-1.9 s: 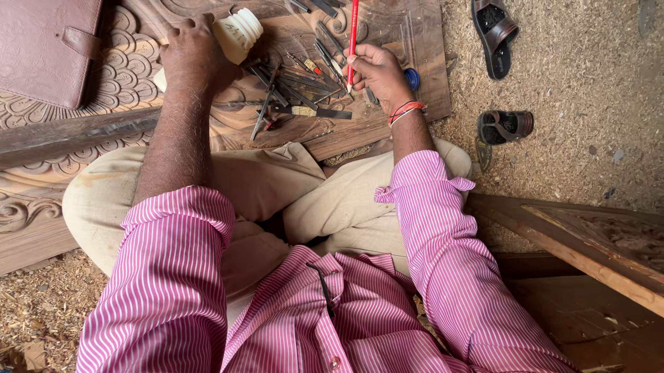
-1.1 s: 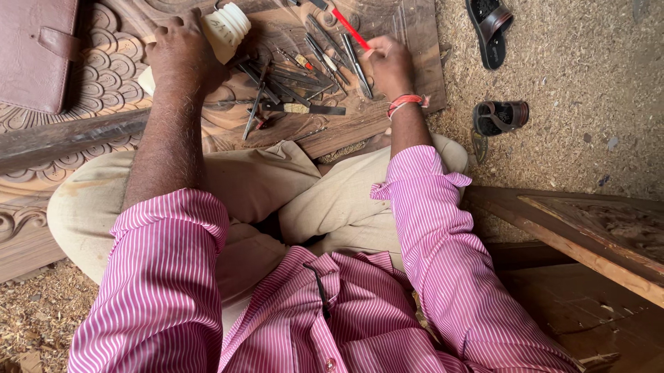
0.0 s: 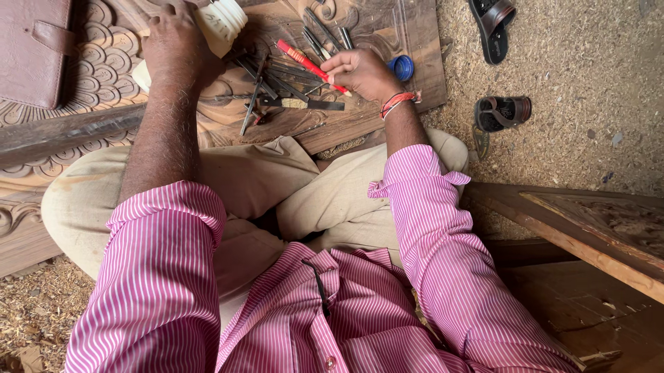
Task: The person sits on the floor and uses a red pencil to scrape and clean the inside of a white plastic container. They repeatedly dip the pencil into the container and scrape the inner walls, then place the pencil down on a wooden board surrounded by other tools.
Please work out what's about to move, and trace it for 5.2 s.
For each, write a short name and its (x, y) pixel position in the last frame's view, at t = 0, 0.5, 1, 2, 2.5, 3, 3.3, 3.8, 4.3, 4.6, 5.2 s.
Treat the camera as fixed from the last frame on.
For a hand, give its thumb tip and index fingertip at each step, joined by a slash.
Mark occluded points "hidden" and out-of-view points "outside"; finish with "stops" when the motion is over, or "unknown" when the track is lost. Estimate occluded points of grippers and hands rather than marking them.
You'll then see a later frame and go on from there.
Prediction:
white plastic bottle: (207, 33) (196, 10) (225, 18) (232, 19) outside outside outside (244, 13) (232, 24) (236, 26) (247, 35)
red pencil: (313, 68) (287, 52) (251, 105) stops
metal compass divider: (252, 102) (252, 102) (252, 102) (252, 102) (252, 102) (252, 102) (252, 102) (252, 102) (253, 107) (267, 80) hidden
thin metal carving tool: hidden hidden hidden hidden (279, 20) outside hidden hidden hidden hidden hidden
left hand: (224, 63)/outside (215, 27)/(199, 1) (210, 32)/(210, 14) (216, 38)/(217, 14) (186, 25)/(181, 9) (156, 1)/(156, 4) (173, 6)/(166, 7) (228, 34)/(229, 3) (234, 62)/(222, 25) (234, 52)/(226, 17) (242, 69)/(236, 16)
right hand: (331, 77)/(324, 64) (291, 77)/(292, 72) (324, 64)/(326, 54) (251, 70)/(246, 58) (285, 36)/(284, 38) (238, 1)/outside (237, 10)/(244, 9) (293, 5)/(288, 2) (256, 120)/(249, 118) (277, 76)/(276, 71) (293, 76)/(289, 69)

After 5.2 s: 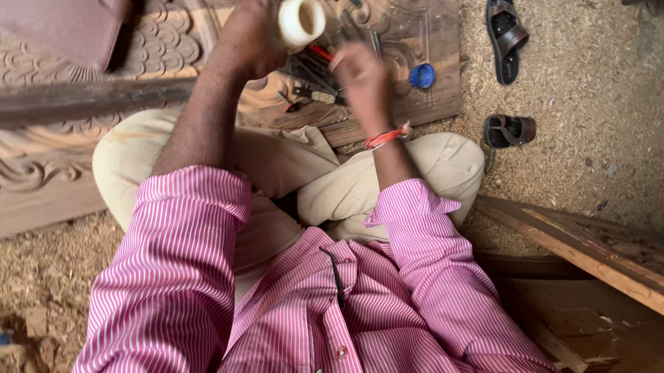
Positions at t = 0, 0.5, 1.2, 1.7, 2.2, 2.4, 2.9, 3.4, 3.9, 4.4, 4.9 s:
white plastic bottle: (294, 23) (278, 17) (287, 45) (283, 17) (276, 16) (283, 21) (298, 38) (291, 29) (297, 41) (292, 28) (271, 15)
flat blade with taped grip: (325, 97) (322, 92) (345, 70) hidden hidden hidden hidden hidden hidden hidden hidden
small red-handled tool: (289, 105) (289, 105) (289, 105) (289, 105) (289, 105) (289, 105) (289, 105) (285, 108) (318, 49) hidden hidden
slim steel chisel: hidden hidden hidden hidden (307, 97) (355, 44) (343, 65) hidden hidden hidden hidden
left hand: (283, 55)/(286, 4) (269, 54)/(264, 4) (282, 62)/(295, 20) (271, 40)/(272, 1) (260, 34)/(260, 3) (281, 43)/(280, 4) (280, 50)/(300, 14) (282, 53)/(294, 8) (291, 55)/(304, 15) (282, 60)/outside (274, 56)/outside
right hand: (331, 67)/(329, 59) (321, 102)/(325, 97) (346, 66)/(346, 55) (333, 54)/(330, 50) (312, 88)/(316, 86) (352, 67)/(350, 51) (355, 68)/(351, 50) (299, 107)/(290, 92) (344, 49)/(337, 38) (346, 51)/(343, 41) (333, 94)/(336, 87)

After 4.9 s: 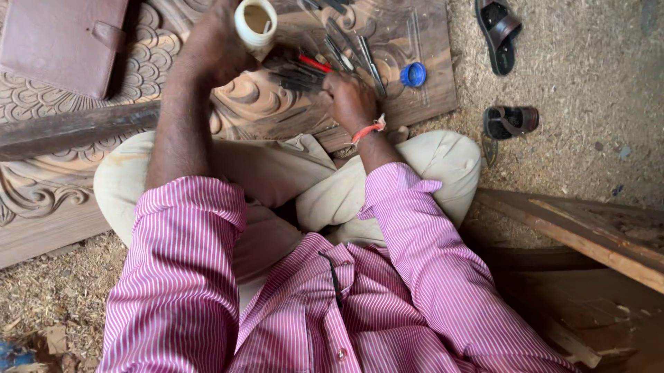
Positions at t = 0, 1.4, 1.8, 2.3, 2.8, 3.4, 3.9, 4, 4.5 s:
white plastic bottle: (254, 29) (274, 63) (272, 63) (269, 53) (270, 52) (265, 52) (273, 59) stops
slim steel chisel: hidden (332, 59) (338, 44) (307, 60) hidden hidden hidden hidden hidden
left hand: (261, 68)/(250, 7) (258, 94)/(276, 37) (259, 93)/(269, 32) (265, 89)/(273, 28) (265, 88)/(272, 26) (260, 90)/(264, 28) (261, 93)/(271, 31) stops
right hand: (324, 99)/(327, 92) (360, 72)/(359, 52) (368, 50)/(374, 43) (351, 53)/(351, 46) (321, 61)/(320, 48) (317, 82)/(317, 75) (321, 49)/(317, 40) (328, 43)/(321, 39) (295, 116)/(292, 110)

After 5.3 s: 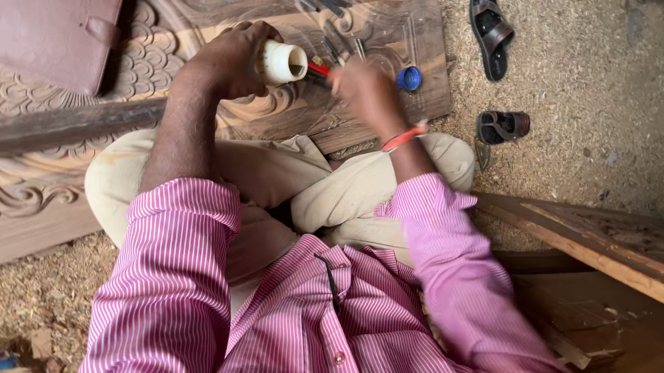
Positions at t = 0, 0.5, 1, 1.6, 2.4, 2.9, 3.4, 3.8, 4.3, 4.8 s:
red pencil: (323, 70) (323, 70) (323, 70) (323, 70) (323, 70) (328, 58) (339, 28) stops
slim steel chisel: hidden hidden hidden hidden hidden (322, 78) (341, 61) (311, 58) hidden hidden
right hand: (339, 88)/(333, 87) (334, 130)/(334, 127) (324, 66)/(319, 53) (348, 119)/(348, 118) (327, 85)/(328, 71) (335, 95)/(340, 93) (367, 66)/(365, 62) (339, 54)/(330, 44) (285, 85)/(296, 81) (303, 72)/(303, 69)

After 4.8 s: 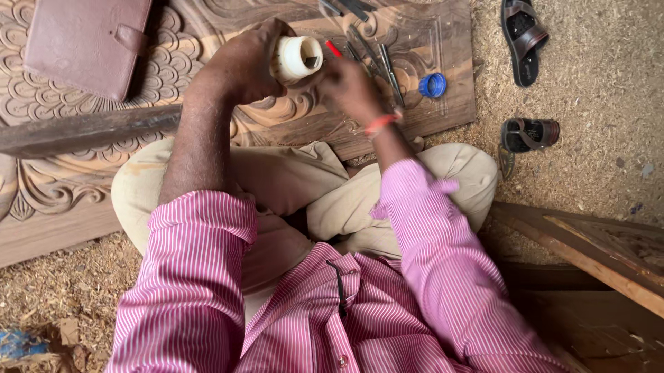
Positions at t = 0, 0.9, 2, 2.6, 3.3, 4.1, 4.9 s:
white plastic bottle: (290, 59) (297, 74) (304, 87) (306, 80) (304, 84) (297, 80) (303, 81)
left hand: (282, 97)/(286, 31) (288, 108)/(298, 48) (287, 119)/(308, 66) (290, 116)/(306, 59) (287, 120)/(306, 62) (286, 116)/(301, 58) (289, 117)/(307, 59)
right hand: (323, 79)/(323, 77) (335, 84)/(338, 74) (346, 96)/(349, 89) (327, 97)/(332, 90) (371, 85)/(369, 79) (342, 93)/(342, 90) (332, 83)/(332, 75)

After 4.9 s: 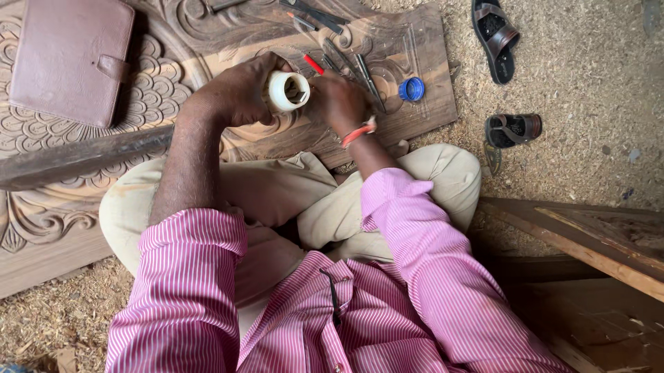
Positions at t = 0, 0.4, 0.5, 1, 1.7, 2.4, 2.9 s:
white plastic bottle: (283, 91) (289, 87) (291, 89) (288, 90) (307, 77) (316, 84) (321, 90)
red pencil: (316, 66) (316, 66) (316, 66) (316, 66) (384, 75) (437, 67) hidden
left hand: (272, 127)/(285, 70) (277, 126)/(288, 68) (278, 125)/(290, 69) (279, 124)/(290, 69) (306, 110)/(313, 57) (315, 109)/(325, 67) (320, 113)/(331, 73)
right hand: (313, 90)/(312, 83) (346, 71)/(343, 69) (349, 78)/(346, 72) (330, 88)/(331, 76) (364, 73)/(359, 71) (379, 70)/(370, 51) (351, 103)/(341, 98)

